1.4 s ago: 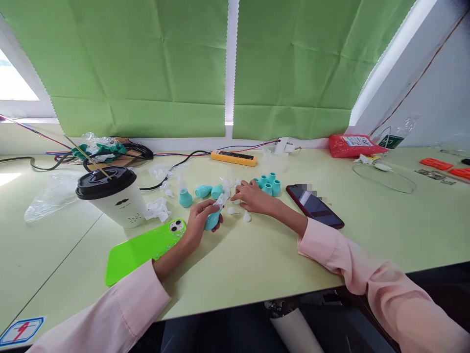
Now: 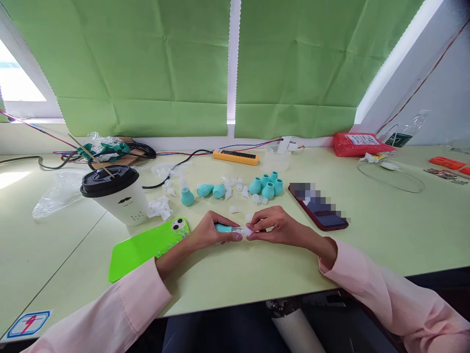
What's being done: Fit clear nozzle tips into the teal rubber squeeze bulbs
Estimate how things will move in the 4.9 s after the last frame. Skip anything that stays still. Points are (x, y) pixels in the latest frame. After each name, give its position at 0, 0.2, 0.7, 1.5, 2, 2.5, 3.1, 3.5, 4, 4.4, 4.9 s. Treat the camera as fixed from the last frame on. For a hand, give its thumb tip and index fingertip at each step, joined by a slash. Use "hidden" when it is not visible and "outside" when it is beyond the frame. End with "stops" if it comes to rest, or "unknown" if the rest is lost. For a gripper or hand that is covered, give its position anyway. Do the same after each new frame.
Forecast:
teal rubber squeeze bulb: (224, 228) (224, 229) (226, 231) (218, 217) (198, 206) (193, 208) (207, 229) (209, 228) (189, 206) (192, 204) (189, 207)
translucent pointed nozzle tip: (248, 231) (248, 232) (247, 233) (239, 205) (193, 188) (192, 186) (222, 236) (223, 233) (184, 191) (187, 193) (185, 189)
left hand: (241, 239)/(242, 232) (242, 240)/(243, 233) (243, 243)/(243, 231) (235, 215)/(234, 215) (200, 195)/(195, 183) (198, 193)/(191, 177) (217, 206)/(222, 199) (213, 234)/(218, 231) (194, 195)/(192, 186) (196, 195)/(198, 189) (199, 187)/(200, 174)
right hand: (251, 240)/(251, 239) (251, 241)/(253, 242) (250, 242)/(251, 241) (248, 220)/(246, 196) (247, 214)/(247, 202) (239, 227)/(231, 217) (244, 213)/(241, 207) (267, 193)/(261, 192) (262, 202)/(259, 198) (259, 202)/(258, 195) (255, 200)/(252, 194)

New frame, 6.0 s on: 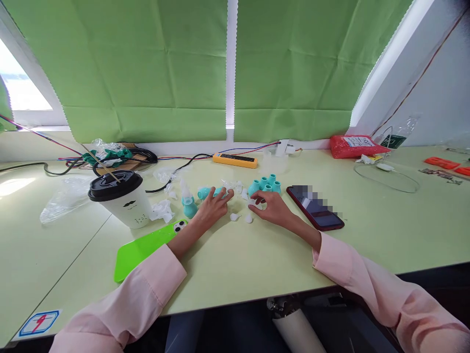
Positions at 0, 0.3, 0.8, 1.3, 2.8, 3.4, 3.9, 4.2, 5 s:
clear plastic nozzle connector: (253, 202) (252, 202) (254, 201) (250, 211) stops
left hand: (222, 202)/(223, 208) (218, 200)/(220, 205) (221, 210)/(224, 215) (240, 211)/(238, 209) (240, 214)/(245, 211) (240, 213)/(242, 207) (238, 216)/(245, 208) (239, 217)/(247, 206) (237, 214)/(243, 207)
right hand: (251, 206)/(251, 202) (251, 207)/(251, 202) (254, 207)/(250, 199) (249, 218)/(247, 208) (246, 219)/(249, 206) stops

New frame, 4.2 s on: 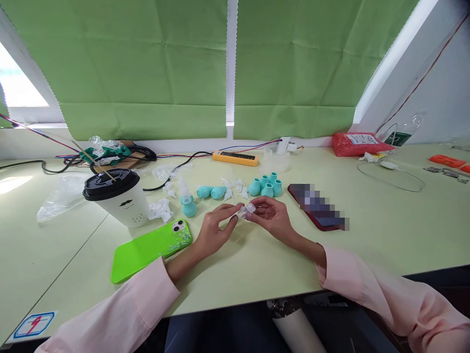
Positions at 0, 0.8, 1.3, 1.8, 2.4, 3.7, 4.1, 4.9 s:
clear plastic nozzle connector: (249, 208) (248, 211) (246, 212) (247, 212) (245, 214) (224, 207) (221, 205) (225, 212)
left hand: (238, 218)/(247, 205) (237, 213)/(243, 207) (238, 215)/(240, 214) (240, 227)/(245, 215) (239, 215)/(242, 212) (232, 208)/(231, 204) (230, 207)/(228, 199) (229, 207)/(225, 197)
right hand: (247, 220)/(251, 207) (246, 221)/(249, 207) (245, 222)/(246, 209) (245, 223)/(247, 209) (245, 224)/(246, 211) (256, 206)/(255, 198) (256, 204)/(254, 194) (254, 202)/(253, 193)

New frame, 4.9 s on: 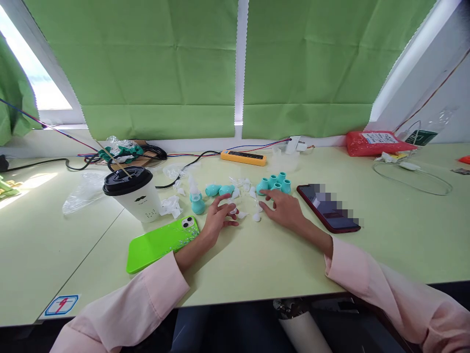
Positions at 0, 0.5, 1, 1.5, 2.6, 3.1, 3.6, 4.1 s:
clear plastic nozzle connector: (233, 210) (236, 207) (234, 200) (237, 206) (246, 210) (246, 212) (247, 216) (247, 216)
teal rubber squeeze bulb: (275, 187) (276, 193) (275, 193) (262, 212) stops
left hand: (237, 205)/(233, 195) (242, 211)/(242, 197) (239, 203)/(239, 199) (235, 205)/(237, 204) (243, 211)/(239, 209) (247, 219)/(246, 210) (248, 224)/(248, 216) (247, 223)/(251, 216)
right hand: (262, 201)/(261, 192) (276, 193)/(275, 182) (269, 196)/(270, 190) (257, 217)/(253, 204) (253, 219)/(253, 209) (253, 221)/(255, 213) (253, 224)/(252, 218) (252, 223)/(253, 218)

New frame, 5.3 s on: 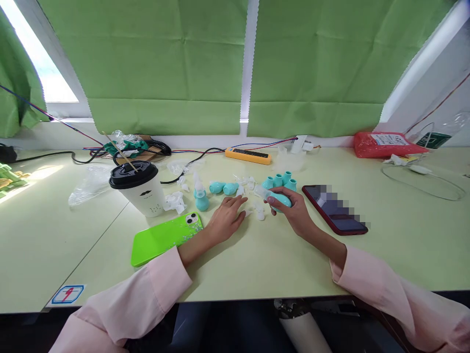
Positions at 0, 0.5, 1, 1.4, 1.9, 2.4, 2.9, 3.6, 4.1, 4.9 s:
clear plastic nozzle connector: (261, 193) (261, 200) (255, 205) (254, 207) (256, 207) (255, 209) (255, 210) (259, 207) (178, 167) (187, 181)
teal rubber squeeze bulb: (280, 200) (277, 207) (276, 213) (274, 217) (272, 219) (270, 220) (273, 219) (275, 219) (180, 189) (186, 196)
translucent pointed nozzle tip: (248, 211) (240, 212) (243, 200) (241, 202) (244, 203) (244, 205) (244, 206) (249, 201) (177, 153) (186, 170)
left hand: (245, 213)/(249, 200) (240, 216)/(245, 211) (246, 205)/(245, 199) (245, 202)/(242, 202) (245, 203)/(249, 202) (245, 202)/(248, 204) (248, 205)/(251, 204) (256, 212)/(259, 203) (183, 163)/(180, 151) (185, 180)/(185, 178)
right hand: (268, 199)/(268, 196) (266, 206)/(266, 203) (261, 214)/(265, 206) (260, 219)/(263, 209) (263, 219)/(262, 209) (260, 220)/(261, 211) (258, 219)/(262, 213) (261, 214)/(263, 213) (266, 214)/(264, 207) (271, 201)/(268, 198)

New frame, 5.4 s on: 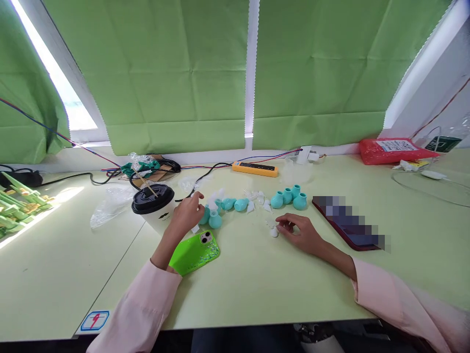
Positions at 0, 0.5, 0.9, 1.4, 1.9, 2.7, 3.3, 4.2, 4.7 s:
teal rubber squeeze bulb: (204, 216) (215, 213) stops
clear plastic nozzle connector: (271, 224) (273, 225) (272, 216) (270, 216) (280, 233) (273, 232) stops
teal squeeze bulb with nozzle: (219, 206) (227, 212) stops
left hand: (201, 204)/(205, 199) (251, 217)/(258, 216) (255, 219)/(259, 215) (250, 218)/(251, 219) (264, 219)/(265, 218) (270, 236)/(270, 232) stops
right hand: (279, 227)/(276, 223) (273, 233)/(269, 223) (275, 219)/(272, 217) (272, 222)/(273, 219) (283, 240)/(287, 238) (276, 237)/(275, 226) (276, 242)/(275, 228) (274, 241)/(272, 227) (274, 236)/(274, 230)

